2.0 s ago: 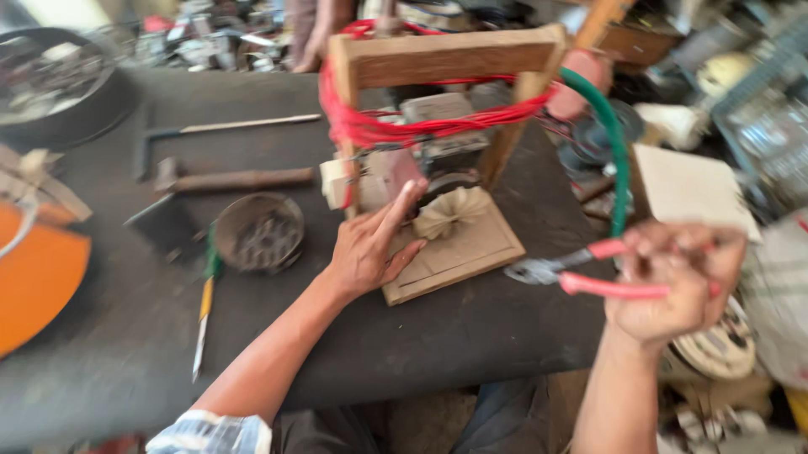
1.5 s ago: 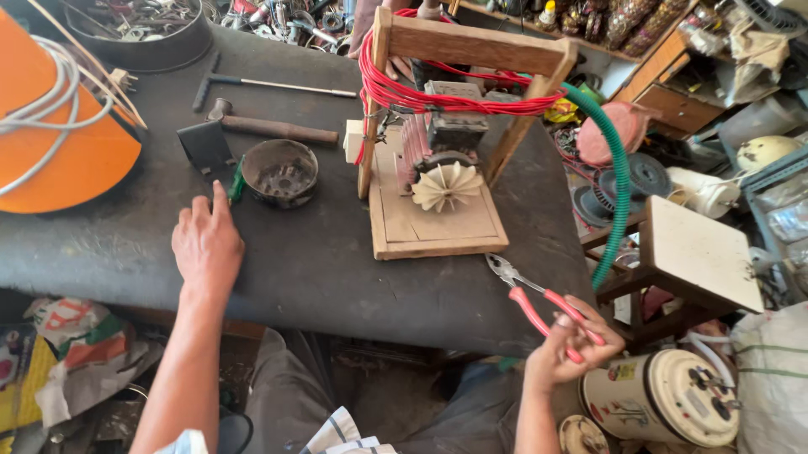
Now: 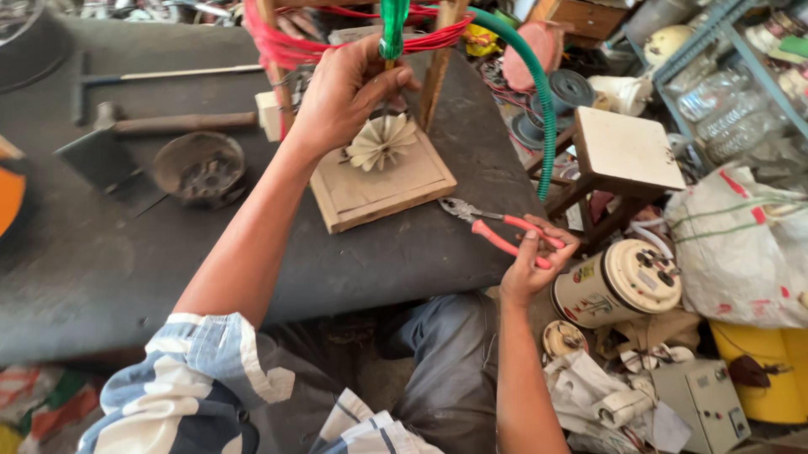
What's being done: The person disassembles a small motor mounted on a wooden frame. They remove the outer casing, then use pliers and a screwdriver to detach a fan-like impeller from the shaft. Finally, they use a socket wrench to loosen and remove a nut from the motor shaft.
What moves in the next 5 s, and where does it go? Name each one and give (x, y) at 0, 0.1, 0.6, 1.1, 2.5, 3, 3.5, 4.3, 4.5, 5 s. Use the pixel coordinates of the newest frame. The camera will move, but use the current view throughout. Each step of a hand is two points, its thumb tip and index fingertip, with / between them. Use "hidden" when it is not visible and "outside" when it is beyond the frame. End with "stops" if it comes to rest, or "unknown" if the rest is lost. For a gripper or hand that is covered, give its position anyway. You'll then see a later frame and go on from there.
red-handled pliers: (495, 224) (493, 221) (488, 221) (488, 225) hidden outside outside (469, 23) (470, 36) (483, 274)
green-handled screwdriver: (389, 66) (391, 64) (367, 38) (375, 58) (358, 65) (364, 74) (347, 65) (357, 73) (283, 38) (264, 199)
left hand: (405, 67)/(403, 67) (398, 69)/(399, 71) (375, 45)/(387, 47) (384, 64)/(394, 65) (365, 63)/(380, 70) (371, 69)/(382, 76) (353, 61)/(371, 68) (365, 64)/(377, 75) (298, 27)/(318, 29) (269, 196)/(259, 164)
right hand: (535, 230)/(547, 231) (532, 228)/(547, 229) (528, 226)/(543, 229) (515, 236)/(541, 234) unknown

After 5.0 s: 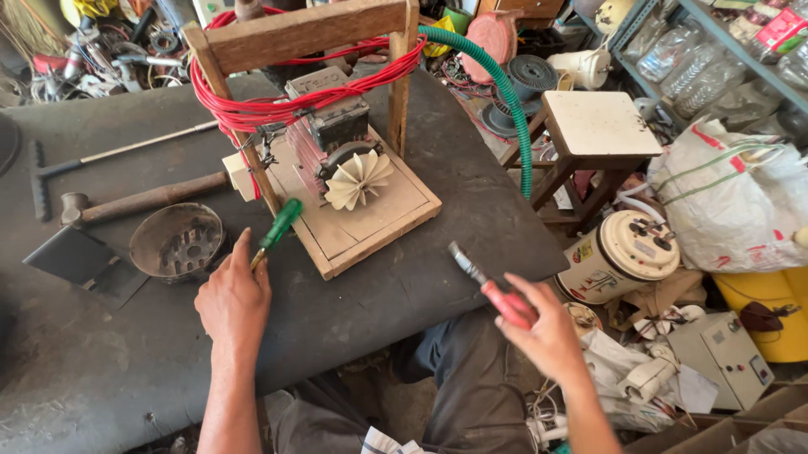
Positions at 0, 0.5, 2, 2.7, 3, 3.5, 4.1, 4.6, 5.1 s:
red-handled pliers: (492, 290) (489, 313) (436, 184) (438, 188) (441, 187) (517, 202) (377, 296) (174, 283) (397, 257)
left hand: (262, 256)/(247, 227) (352, 221)/(355, 169) (360, 204)/(329, 147) (361, 206)/(333, 147) (363, 206)/(333, 146) (358, 205)/(327, 144) (330, 191)/(292, 148) (322, 181)/(297, 145) (310, 181)/(291, 151)
right hand: (501, 322)/(511, 273) (493, 347)/(515, 315) (463, 196)/(444, 184) (468, 196)/(455, 199) (469, 194)/(450, 193) (540, 225)/(534, 232) (404, 328)/(404, 336) (189, 295)/(154, 298) (402, 306)/(375, 283)

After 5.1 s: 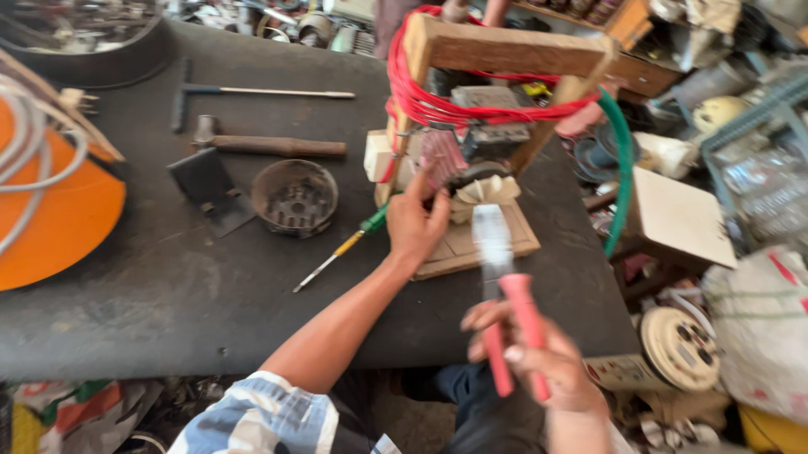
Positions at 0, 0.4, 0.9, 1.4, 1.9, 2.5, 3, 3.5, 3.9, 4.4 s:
red-handled pliers: (505, 296) (573, 283) (580, 289) stops
green-handled screwdriver: (347, 243) (347, 243) (340, 251) (391, 245) (551, 232) (531, 198) (528, 198) (533, 197) (527, 199) (523, 198)
left hand: (442, 191)/(435, 157) (433, 198)/(429, 167) (421, 201)/(404, 201) (428, 204)/(429, 195) (425, 199)/(428, 189) (424, 197)/(428, 189) (426, 205)/(431, 189) (428, 206)/(432, 187) (434, 210)/(436, 185) (435, 212)/(436, 184)
right hand: (511, 351)/(484, 316) (564, 304)/(577, 278) (354, 234)/(353, 231) (391, 239)/(382, 229) (558, 242)/(561, 230) (541, 208)/(539, 196) (538, 210)/(536, 194) (541, 210)/(541, 195) (536, 207)/(534, 192) (529, 207)/(533, 199)

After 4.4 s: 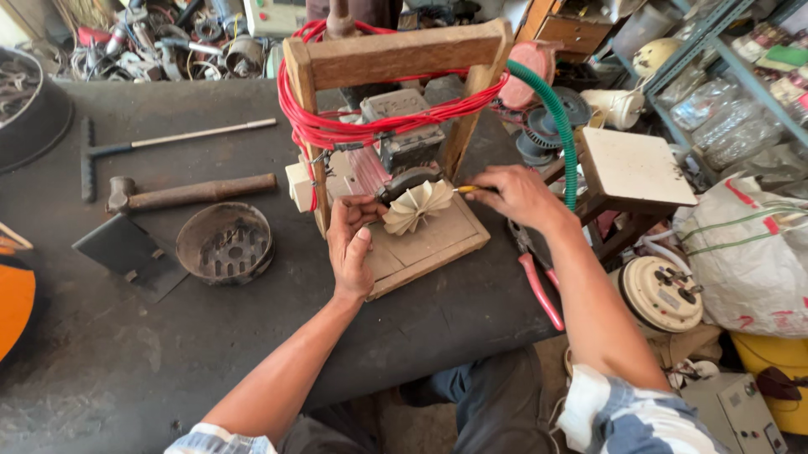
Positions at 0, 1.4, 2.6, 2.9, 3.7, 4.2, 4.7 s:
green-handled screwdriver: (467, 189) (477, 189) (471, 229) (471, 262) (458, 331) (486, 356) (509, 331)
cream plastic fan impeller: (418, 207) (418, 207) (418, 207) (418, 207) (421, 334) (263, 303) (256, 248)
left hand: (366, 230)/(368, 198) (367, 231)/(372, 205) (403, 227)/(392, 215) (394, 224)/(392, 218) (422, 345)/(413, 294) (251, 305)/(231, 273) (230, 243)/(221, 219)
right hand: (472, 198)/(475, 189) (476, 200)/(477, 189) (476, 241)/(473, 236) (455, 280)/(462, 252) (406, 374)/(445, 306) (462, 391)/(472, 344) (525, 366)/(518, 320)

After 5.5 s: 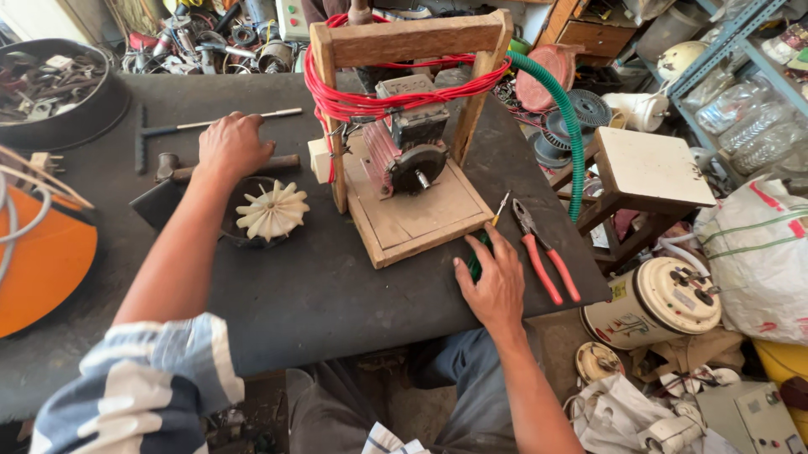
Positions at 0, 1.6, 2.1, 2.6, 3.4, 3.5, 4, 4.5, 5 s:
T-handle socket wrench: (217, 122) hidden (404, 247) (455, 273) (437, 257) (436, 260) (425, 274) (406, 283) (423, 282)
right hand: (457, 261)/(470, 237) (461, 262)/(480, 233) (493, 371)/(431, 327) (503, 350)/(497, 340) (486, 331)/(482, 316) (480, 339)/(477, 318) (457, 365)/(458, 355) (452, 394)/(451, 354) (499, 380)/(491, 351)

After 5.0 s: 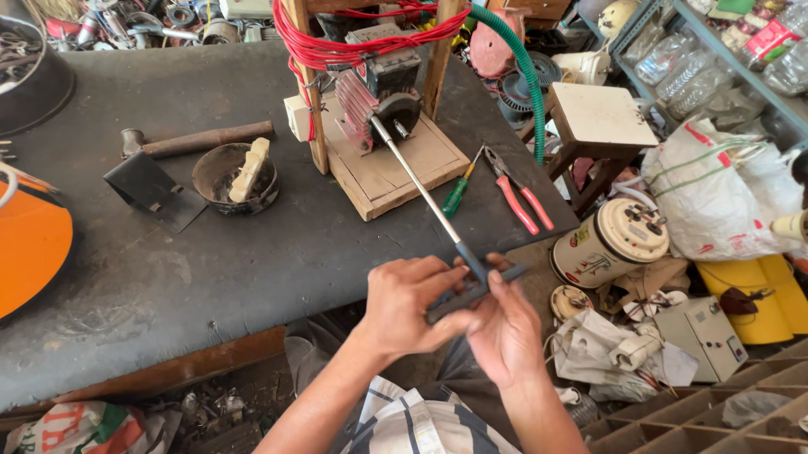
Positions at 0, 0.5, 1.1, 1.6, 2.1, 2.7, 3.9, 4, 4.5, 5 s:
T-handle socket wrench: (429, 202) (439, 200) (441, 197) (441, 201) (439, 198) (439, 198) (445, 191) (445, 191) (456, 181) (455, 172)
left hand: (481, 322)/(462, 267) (430, 202)/(447, 199) (439, 194)/(454, 195) (435, 187)/(453, 188) (433, 184)/(448, 182) (430, 180)/(445, 179) (437, 173)/(450, 173) (437, 173)/(451, 171) (444, 166)/(457, 165) (446, 156)/(458, 156)
right hand: (503, 282)/(492, 261) (489, 280)/(460, 261) (504, 276)/(504, 242) (529, 304)/(536, 288) (491, 280)/(503, 249) (478, 284)/(490, 249) (518, 276)/(519, 252) (512, 264)/(515, 239) (519, 245)/(513, 218) (485, 211)/(469, 193)

